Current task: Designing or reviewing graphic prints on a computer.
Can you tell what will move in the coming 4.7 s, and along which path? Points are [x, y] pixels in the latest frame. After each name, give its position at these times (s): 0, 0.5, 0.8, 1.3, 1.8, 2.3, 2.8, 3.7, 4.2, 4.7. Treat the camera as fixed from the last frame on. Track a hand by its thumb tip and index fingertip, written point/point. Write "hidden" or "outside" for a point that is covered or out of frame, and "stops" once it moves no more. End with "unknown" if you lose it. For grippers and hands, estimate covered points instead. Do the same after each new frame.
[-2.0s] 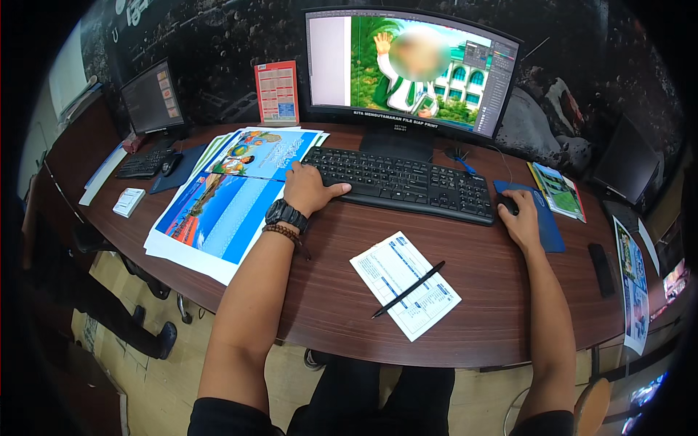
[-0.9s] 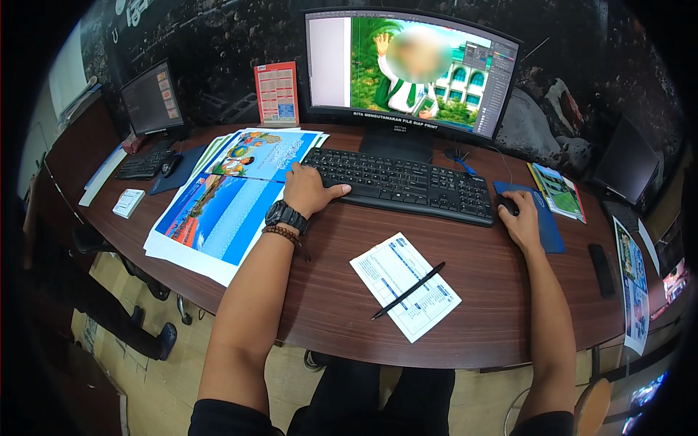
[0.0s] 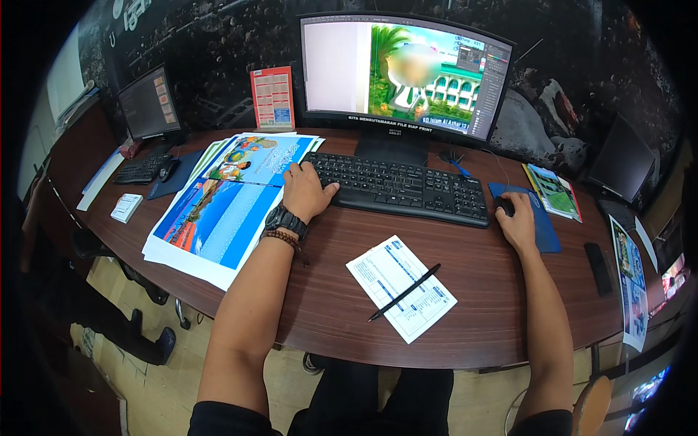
left hand: [334, 187]/[307, 173] [334, 188]/[307, 174] [334, 187]/[308, 174] [335, 186]/[307, 174] [336, 186]/[307, 177] [336, 186]/[304, 179] [337, 186]/[304, 179] [341, 187]/[303, 182] [345, 192]/[305, 185] [346, 194]/[306, 183]

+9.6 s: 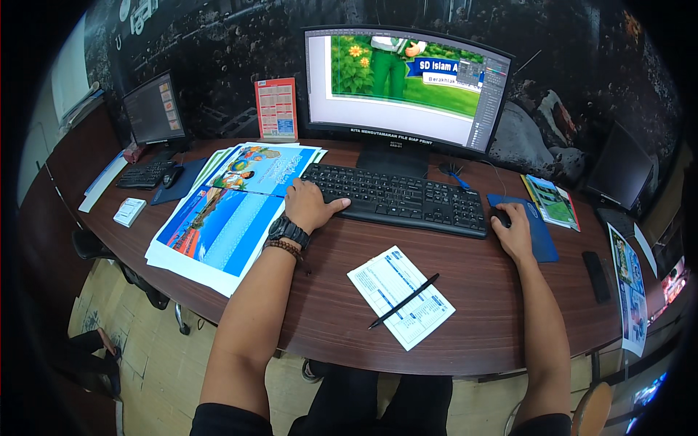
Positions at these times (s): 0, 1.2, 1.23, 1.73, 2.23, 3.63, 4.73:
left hand: [346, 204]/[307, 194] [346, 205]/[307, 193] [346, 205]/[307, 193] [346, 202]/[305, 195] [341, 198]/[309, 191] [339, 200]/[311, 186] [339, 201]/[317, 172]

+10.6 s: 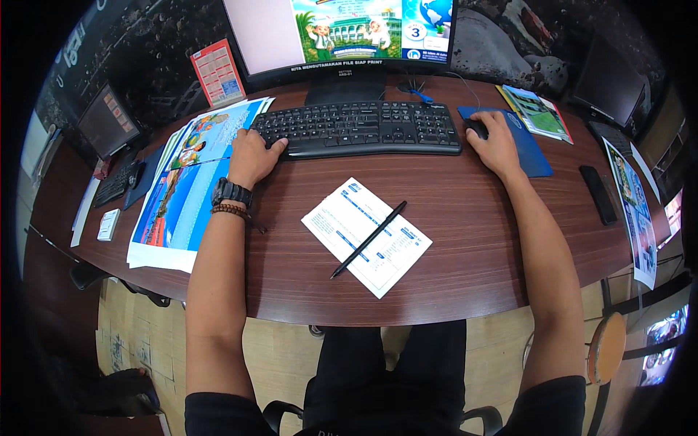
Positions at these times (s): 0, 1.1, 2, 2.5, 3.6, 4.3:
left hand: [283, 143]/[259, 146] [288, 145]/[266, 120] [287, 146]/[271, 126] [295, 146]/[286, 133] [296, 146]/[285, 132] [313, 141]/[292, 127]

